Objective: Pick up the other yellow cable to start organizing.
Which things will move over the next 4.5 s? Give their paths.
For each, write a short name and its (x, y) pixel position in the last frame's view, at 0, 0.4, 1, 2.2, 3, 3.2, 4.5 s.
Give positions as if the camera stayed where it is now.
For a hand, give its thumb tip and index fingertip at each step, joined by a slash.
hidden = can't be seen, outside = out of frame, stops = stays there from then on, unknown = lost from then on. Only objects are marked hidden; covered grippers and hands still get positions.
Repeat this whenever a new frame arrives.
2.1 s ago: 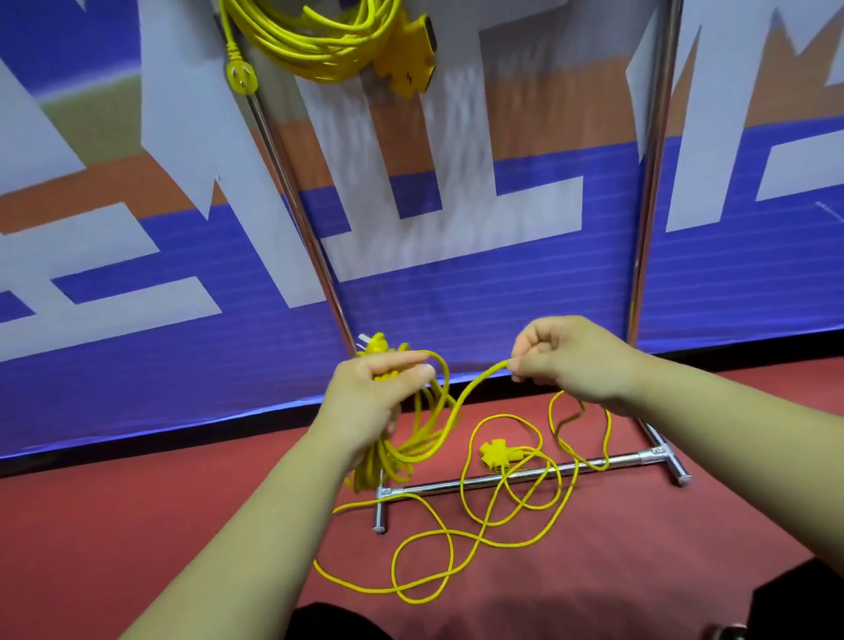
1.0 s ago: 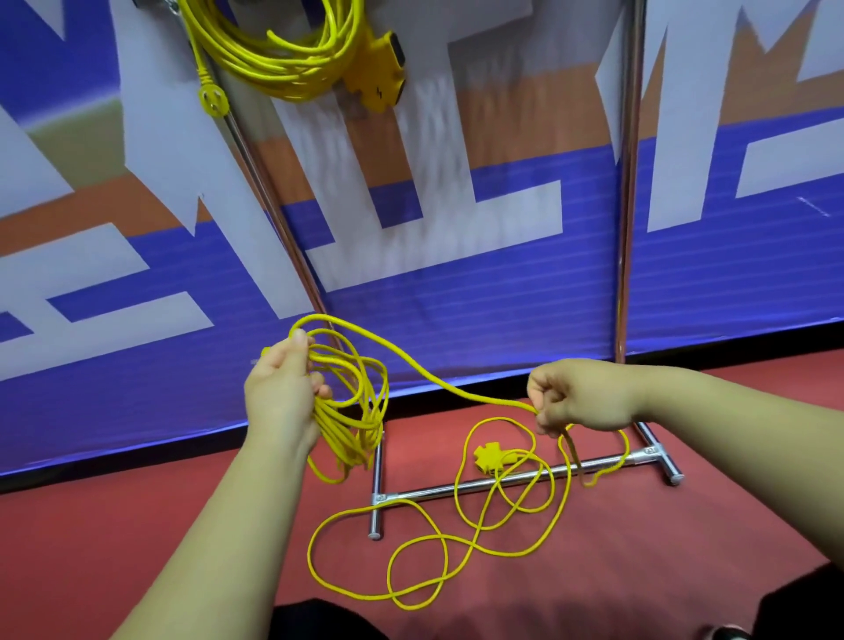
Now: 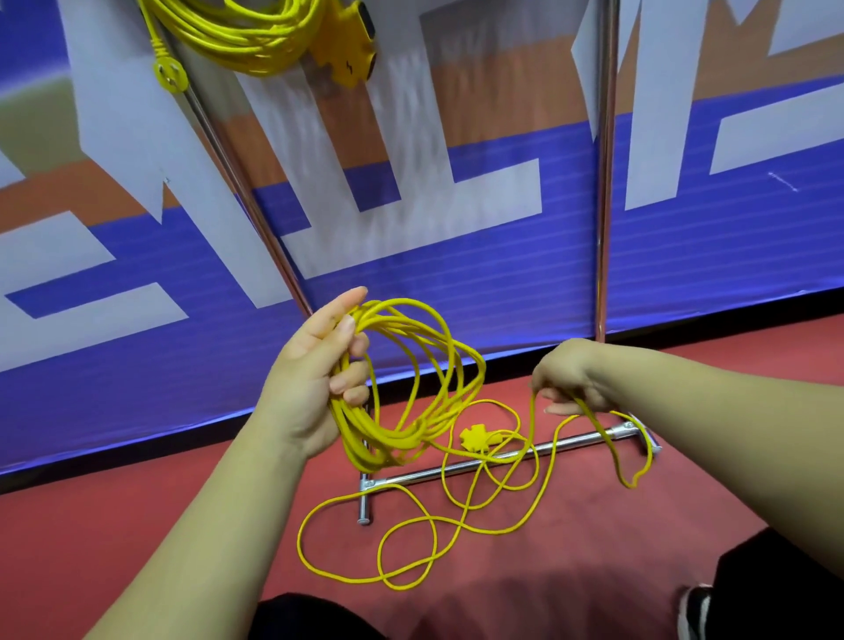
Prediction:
yellow extension cable: (402, 409) (432, 436) (444, 433) (458, 406) (340, 408) (317, 424) (314, 427)
left hand: (354, 321)/(368, 290) (404, 361)/(427, 319) (446, 390)/(440, 330) (436, 339)/(417, 298) (283, 324)/(274, 295) (286, 343)/(292, 320) (272, 347)/(269, 336)
right hand: (533, 388)/(531, 388) (508, 348)/(502, 348) (483, 338)/(470, 336) (460, 301)/(481, 303) (433, 456)/(450, 453) (435, 451)/(455, 445) (509, 400)/(510, 398)

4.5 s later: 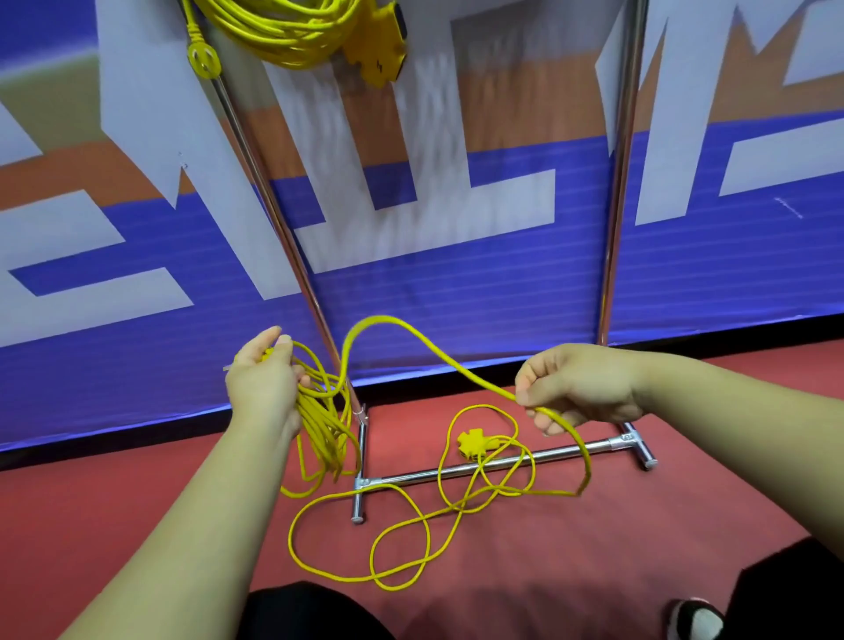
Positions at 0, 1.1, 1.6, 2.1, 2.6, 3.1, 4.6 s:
yellow extension cable: (326, 420) (435, 442) (457, 420) (469, 405) (472, 402) (457, 407) (360, 448)
left hand: (286, 337)/(283, 326) (421, 371)/(448, 346) (449, 374)/(447, 318) (452, 348)/(436, 297) (465, 348)/(451, 303) (459, 353)/(447, 296) (399, 380)/(403, 373)
right hand: (522, 403)/(524, 401) (507, 361)/(506, 366) (494, 331)/(498, 330) (490, 306)/(489, 311) (488, 304)/(488, 309) (471, 325)/(463, 315) (435, 372)/(437, 370)

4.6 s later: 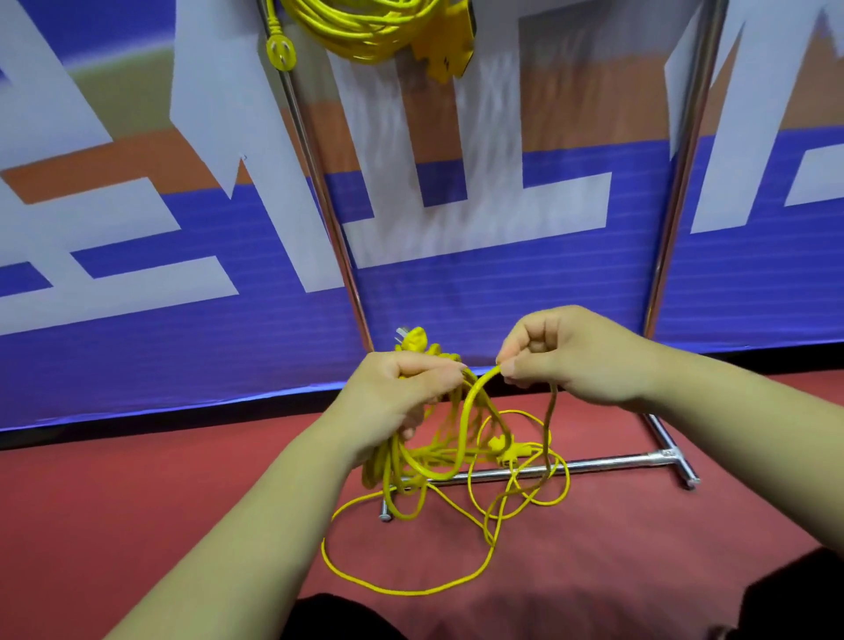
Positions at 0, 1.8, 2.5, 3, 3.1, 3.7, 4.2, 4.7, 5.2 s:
yellow extension cable: (425, 442) (480, 387) (517, 416) (525, 404) (527, 402) (495, 388) (446, 375) (373, 385) (449, 428)
left hand: (469, 375)/(469, 370) (461, 307)/(472, 276) (514, 365)/(510, 308) (517, 353)/(501, 290) (518, 353)/(502, 294) (487, 330)/(460, 278) (405, 292)/(389, 250) (310, 314)/(307, 290) (466, 360)/(469, 345)
right hand: (502, 370)/(504, 368) (605, 391)/(594, 397) (561, 335)/(558, 335) (539, 318)/(540, 320) (539, 316)/(538, 319) (569, 336)/(571, 336) (503, 465)/(517, 428) (529, 495)/(538, 475) (540, 355)/(540, 350)

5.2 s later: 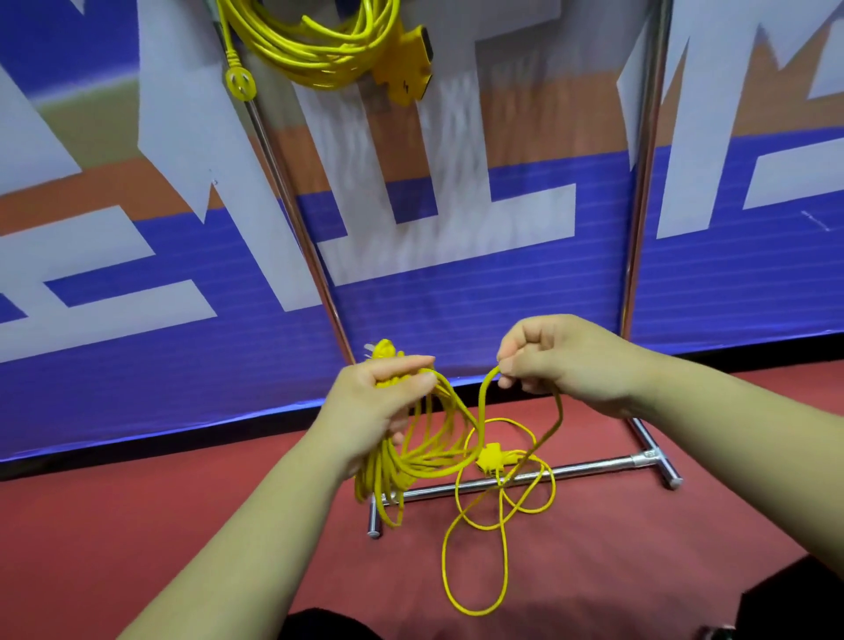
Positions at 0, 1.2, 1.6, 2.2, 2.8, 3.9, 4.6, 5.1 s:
yellow extension cable: (415, 446) (362, 399) (340, 414) (444, 424) (476, 448) (475, 425) (399, 395) (368, 413)
left hand: (431, 377)/(434, 361) (295, 326)/(309, 331) (300, 343)/(292, 326) (410, 333)/(427, 307) (484, 380)/(477, 319) (453, 328)/(425, 323) (355, 318)/(326, 308) (331, 334)/(325, 302)
right hand: (501, 369)/(501, 365) (575, 403)/(579, 394) (577, 419)/(564, 419) (570, 416)/(561, 412) (565, 288)/(563, 274) (494, 399)/(498, 369) (488, 446)/(511, 436) (504, 455)/(530, 450)

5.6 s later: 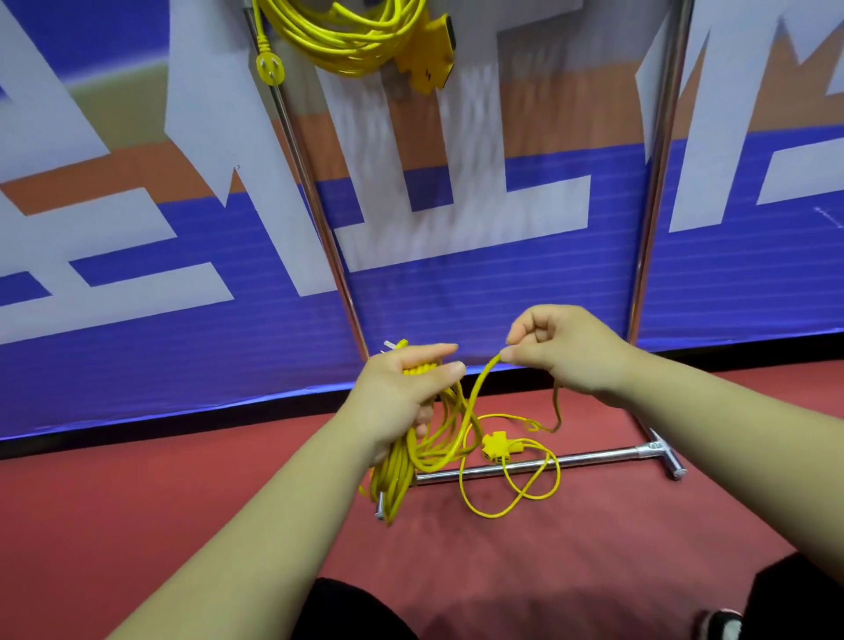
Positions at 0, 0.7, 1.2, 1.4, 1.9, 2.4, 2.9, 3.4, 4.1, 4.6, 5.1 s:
yellow extension cable: (422, 442) (471, 397) (374, 396) (370, 406) (422, 385) (480, 418) (490, 422) (496, 417) (429, 384) (439, 454) (467, 415)
left hand: (459, 366)/(457, 345) (454, 317)/(465, 326) (324, 313)/(328, 313) (346, 332)/(330, 313) (393, 305)/(395, 281) (479, 341)/(497, 309) (479, 327)/(503, 310) (451, 313)/(496, 326) (384, 313)/(361, 291) (476, 367)/(478, 345) (456, 328)/(462, 329)
right hand: (500, 355)/(514, 347) (545, 346)/(561, 337) (579, 411)/(591, 404) (574, 382)/(585, 379) (591, 414)/(589, 418) (583, 322)/(583, 320) (584, 254)/(576, 238) (545, 315)/(535, 313) (518, 442)/(538, 446) (513, 349)/(542, 340) (532, 344)/(554, 332)

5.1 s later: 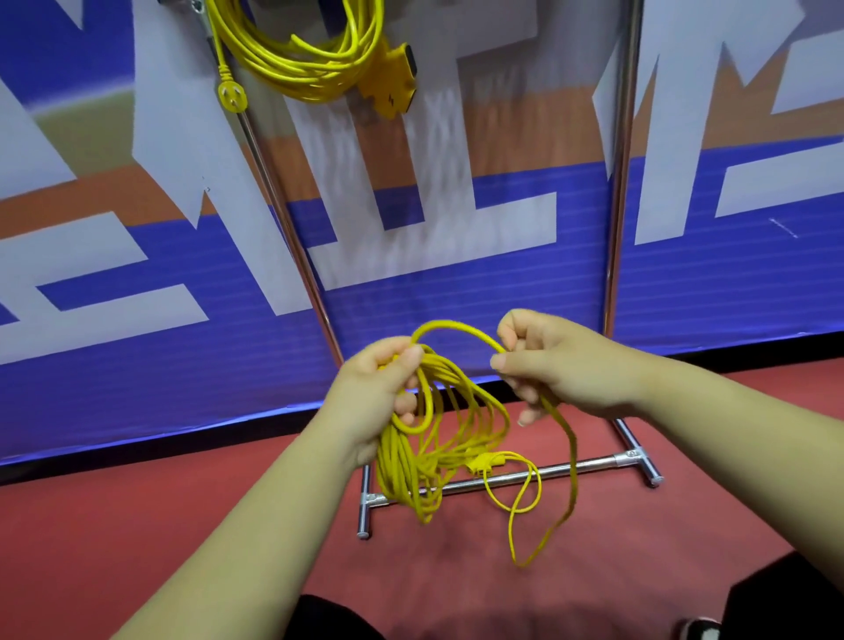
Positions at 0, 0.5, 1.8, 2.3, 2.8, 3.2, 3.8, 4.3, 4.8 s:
yellow extension cable: (429, 435) (353, 428) (448, 437) (454, 448) (457, 445) (464, 430) (468, 422) (479, 410) (480, 398)
left hand: (418, 348)/(424, 349) (328, 340)/(328, 335) (431, 371)/(449, 323) (447, 396)/(462, 344) (448, 395)/(454, 338) (463, 388)/(448, 331) (458, 379)/(434, 322) (477, 377)/(443, 318) (485, 367)/(449, 312)
right hand: (489, 363)/(510, 351) (550, 409)/(560, 406) (518, 354)/(499, 345) (525, 375)/(509, 367) (546, 386)/(522, 379) (519, 359)/(509, 347) (538, 364)/(520, 361) (497, 322)/(496, 320) (488, 309)/(486, 308)

